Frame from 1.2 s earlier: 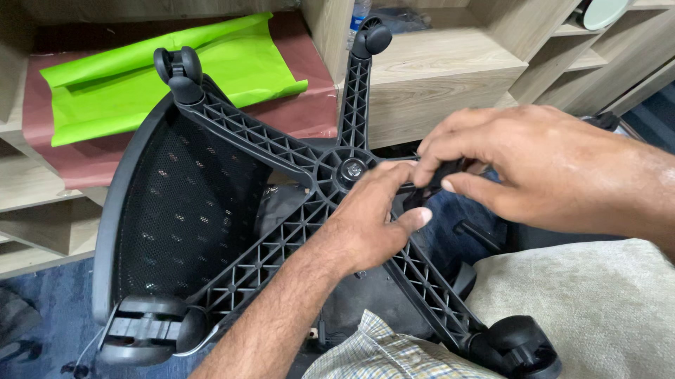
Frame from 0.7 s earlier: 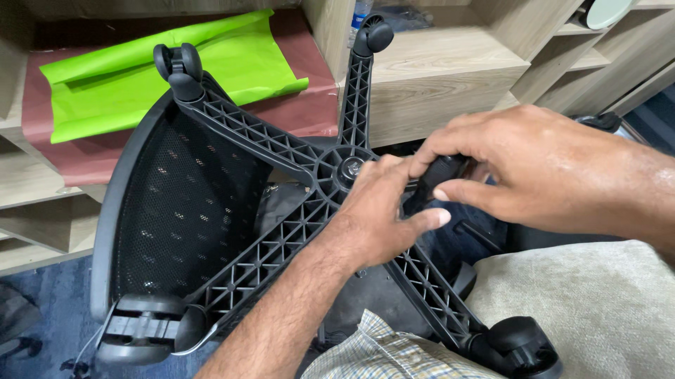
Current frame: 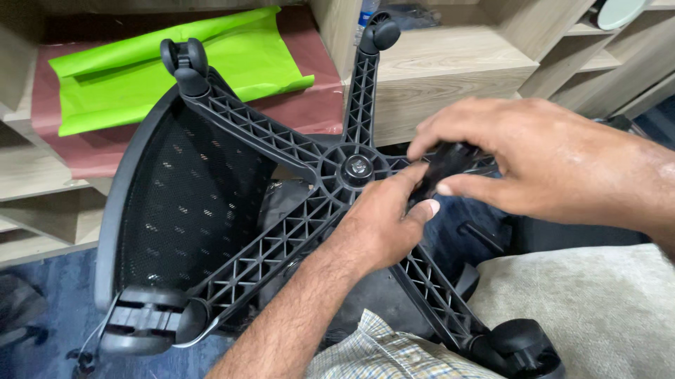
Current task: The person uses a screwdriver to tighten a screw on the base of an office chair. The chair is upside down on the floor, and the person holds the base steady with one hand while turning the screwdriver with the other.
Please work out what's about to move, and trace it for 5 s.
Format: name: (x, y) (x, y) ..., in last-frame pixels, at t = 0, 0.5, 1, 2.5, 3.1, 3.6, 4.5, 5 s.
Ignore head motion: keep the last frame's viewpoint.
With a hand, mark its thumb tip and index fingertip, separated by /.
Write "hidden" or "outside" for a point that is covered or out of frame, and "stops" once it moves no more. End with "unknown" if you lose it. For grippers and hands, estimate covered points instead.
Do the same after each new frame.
black-handled screwdriver: (442, 169) (438, 171) (437, 175) (437, 158) (438, 164) (442, 175) (450, 158) (439, 163)
left hand: (440, 208)/(432, 170) (437, 203)/(432, 157) (440, 210)/(431, 182) (431, 214)/(417, 187) (435, 219)/(413, 189) (444, 213)/(433, 174) (429, 217)/(416, 192) (440, 219)/(414, 188)
right hand: (431, 193)/(404, 147) (423, 199)/(392, 156) (436, 200)/(414, 160) (451, 177)/(442, 149) (453, 183)/(432, 152) (449, 189)/(430, 176) (455, 176)/(447, 150) (449, 182)/(437, 153)

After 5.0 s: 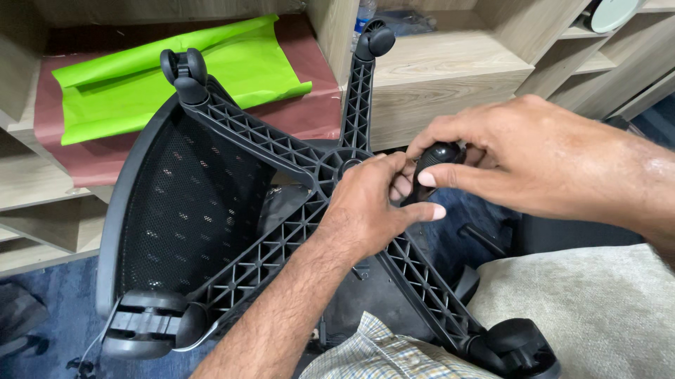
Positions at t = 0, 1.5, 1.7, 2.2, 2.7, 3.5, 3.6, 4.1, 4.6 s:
black-handled screwdriver: (432, 163) (427, 168) (430, 165) (428, 160) (426, 162) (425, 173) (429, 172) stops
left hand: (435, 219)/(408, 189) (433, 216)/(412, 179) (430, 202)/(425, 163) (428, 206)/(422, 172) (429, 206)/(421, 171) (443, 219)/(419, 173) (429, 219)/(428, 182) (437, 217)/(432, 176) (437, 213)/(423, 178)
right hand: (442, 182)/(430, 154) (438, 178)/(418, 150) (436, 182)/(414, 153) (435, 175)/(416, 139) (432, 181)/(413, 143) (430, 190)/(412, 157) (435, 190)/(417, 156) (438, 193)/(419, 165) (441, 192)/(411, 171)

